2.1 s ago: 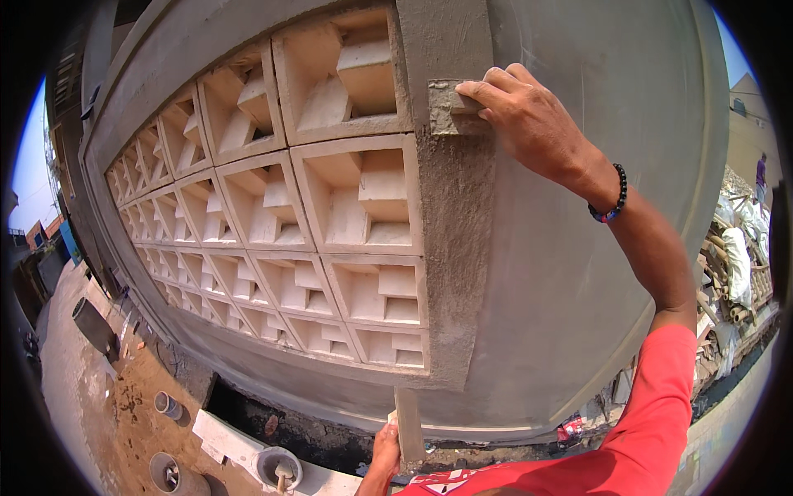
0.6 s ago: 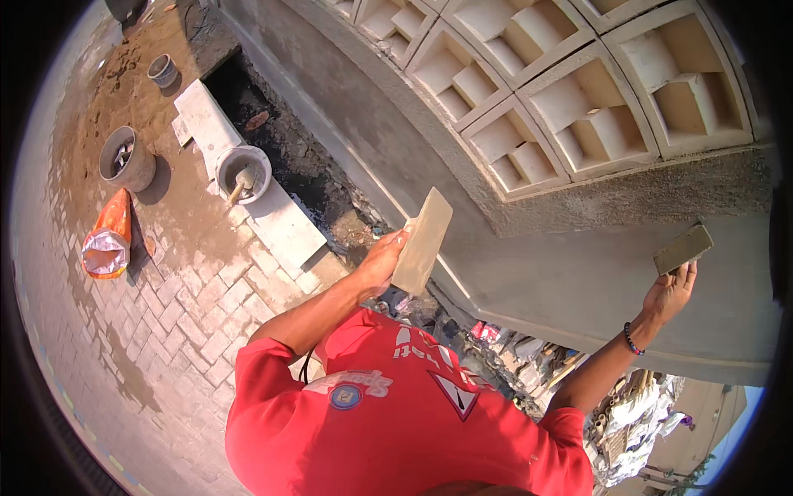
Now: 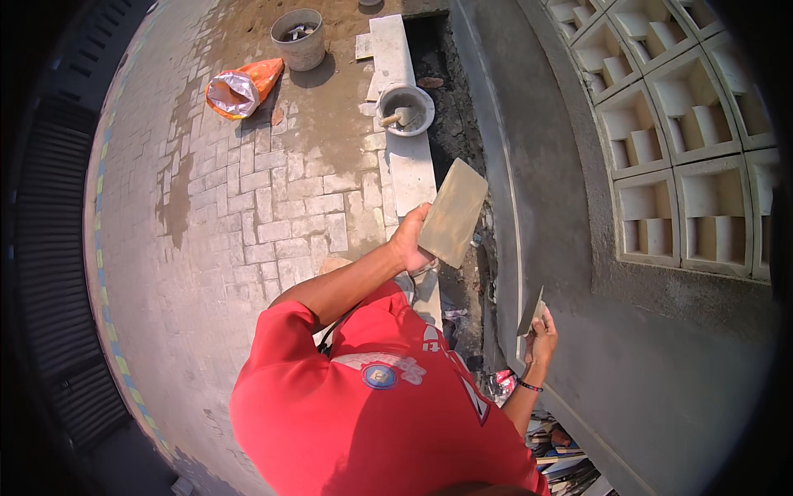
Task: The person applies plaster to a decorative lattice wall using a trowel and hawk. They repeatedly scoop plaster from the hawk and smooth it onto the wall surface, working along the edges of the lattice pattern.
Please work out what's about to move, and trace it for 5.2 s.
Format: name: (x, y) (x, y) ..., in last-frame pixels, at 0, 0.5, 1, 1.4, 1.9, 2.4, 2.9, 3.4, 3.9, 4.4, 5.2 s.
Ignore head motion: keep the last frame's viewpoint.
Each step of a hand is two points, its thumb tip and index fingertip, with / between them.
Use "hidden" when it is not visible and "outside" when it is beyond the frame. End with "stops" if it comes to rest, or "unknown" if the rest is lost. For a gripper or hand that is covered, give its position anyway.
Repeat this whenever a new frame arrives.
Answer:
small rectangular plastering trowel: (533, 314) (474, 240) (416, 177) (420, 109) (422, 51) (405, 37) (365, 45) (327, 34) (330, 51) (339, 30) (352, 2)
large flat plastering float (hawk): (454, 213) (301, 137) (235, 96) (265, 6) outside outside outside (386, 27) stops
small white water bucket: (370, 2) (370, 2) (370, 2) (370, 2) (370, 2) (370, 2) (370, 2) (370, 2) (370, 2) (370, 2) (357, 18)
left hand: (432, 203)/(456, 209) (300, 147)/(325, 136) (249, 111)/(261, 116) (273, 31)/(285, 33) outside outside (367, 2)/(371, 6) (388, 44)/(388, 48) (365, 4)/(361, 13) (362, 13)/(365, 15) (343, 20)/(359, 17)
right hand: (535, 320)/(541, 306) (462, 321)/(461, 318) (415, 178)/(415, 174) (414, 175)/(415, 174) (426, 47)/(431, 49) (406, 33)/(416, 40) (358, 37)/(371, 49) (329, 26)/(335, 39) (335, 46)/(342, 57) (351, 49)/(358, 57) (361, 2)/outside

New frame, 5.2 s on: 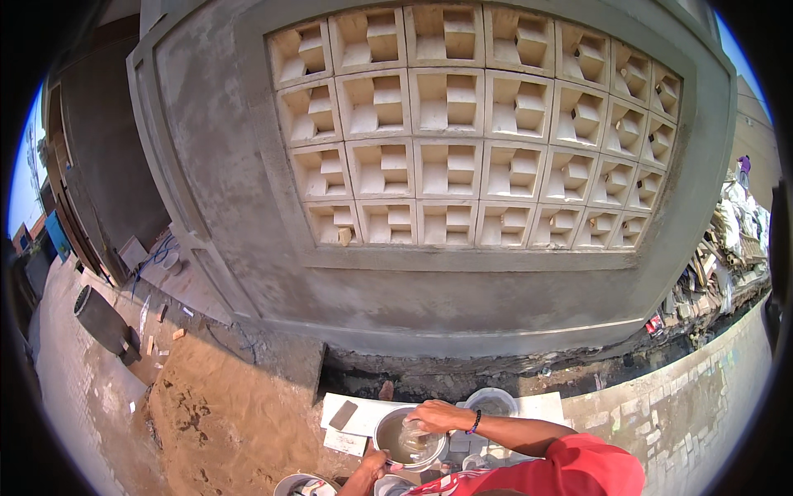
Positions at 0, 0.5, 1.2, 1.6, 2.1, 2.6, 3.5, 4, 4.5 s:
small rectangular plastering trowel: (414, 436) (505, 476) (556, 488) (619, 464) (653, 420) (665, 369) (683, 337) (702, 253) (700, 140)
small white water bucket: (410, 439) (522, 477) (590, 483) (656, 451) (683, 405) (691, 353) (694, 326) (670, 316) (635, 341)
left hand: (391, 455)/(385, 437) (489, 486)/(485, 463) (554, 491)/(555, 472) (625, 465)/(624, 449) (657, 416)/(656, 403) (671, 365)/(667, 353) (682, 339)/(677, 332) (659, 334)/(650, 327) (631, 360)/(615, 362)
right hand: (424, 427)/(410, 421) (503, 488)/(501, 484) (557, 495)/(556, 492) (622, 470)/(620, 467) (654, 427)/(652, 427) (668, 375)/(665, 373) (687, 340)/(684, 341) (707, 253)/(699, 246) (705, 144)/(700, 134)

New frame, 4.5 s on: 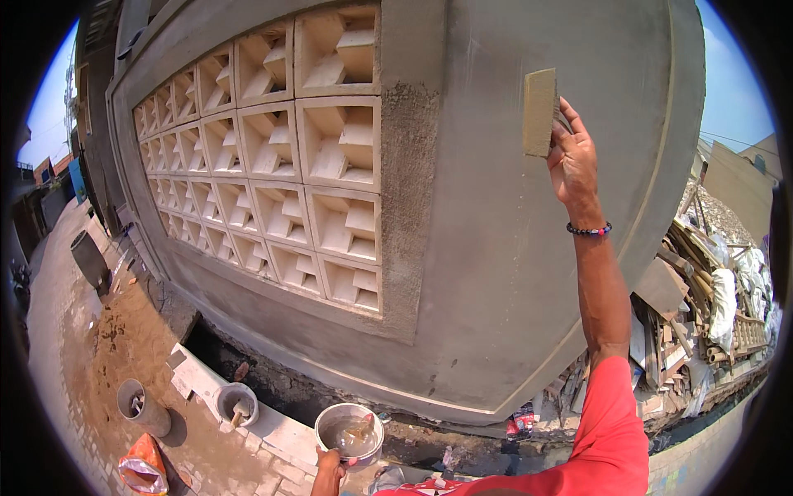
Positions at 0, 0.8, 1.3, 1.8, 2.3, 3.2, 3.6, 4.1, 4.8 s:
small rectangular plastering trowel: (541, 113) (476, 4) outside (427, 71) (455, 5) (480, 4) (476, 134) hidden hidden
small white water bucket: (348, 434) (308, 425) (318, 419) (328, 429) stops
left hand: (339, 452)/(324, 439) (303, 416)/(299, 409) (306, 419)/(304, 413) (324, 438)/(323, 436) (329, 445)/(328, 445) (333, 451)/(329, 449) stops
right hand: (553, 120)/(551, 100) outside outside (456, 60)/(434, 42) outside outside (478, 130)/(491, 109) outside outside

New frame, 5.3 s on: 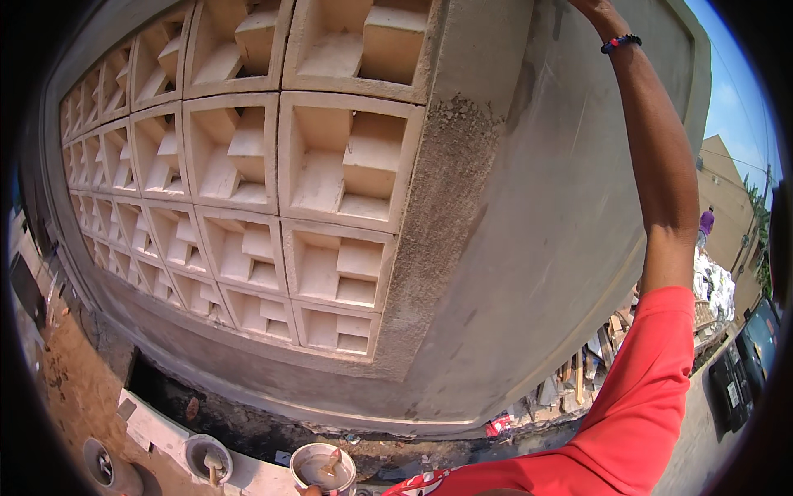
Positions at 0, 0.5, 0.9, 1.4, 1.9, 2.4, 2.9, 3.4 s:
small rectangular plastering trowel: hidden (518, 31) (451, 191) (482, 175) (511, 162) (503, 40) (511, 41) (518, 42)
small white water bucket: (322, 470) (319, 468) (316, 470) (306, 476) (308, 476) (309, 474) (307, 473) (311, 466)
left hand: (327, 492)/(325, 490) (326, 488)/(322, 481) (323, 487)/(320, 483) (316, 489)/(312, 486) (303, 483)/(309, 483) (304, 482)/(309, 482) (310, 485)/(311, 484) (315, 484)/(313, 480)
right hand: outside (536, 35)/(519, 10) (491, 176)/(472, 154) outside (523, 158)/(532, 132) (531, 54)/(517, 31) outside (539, 56)/(525, 28)

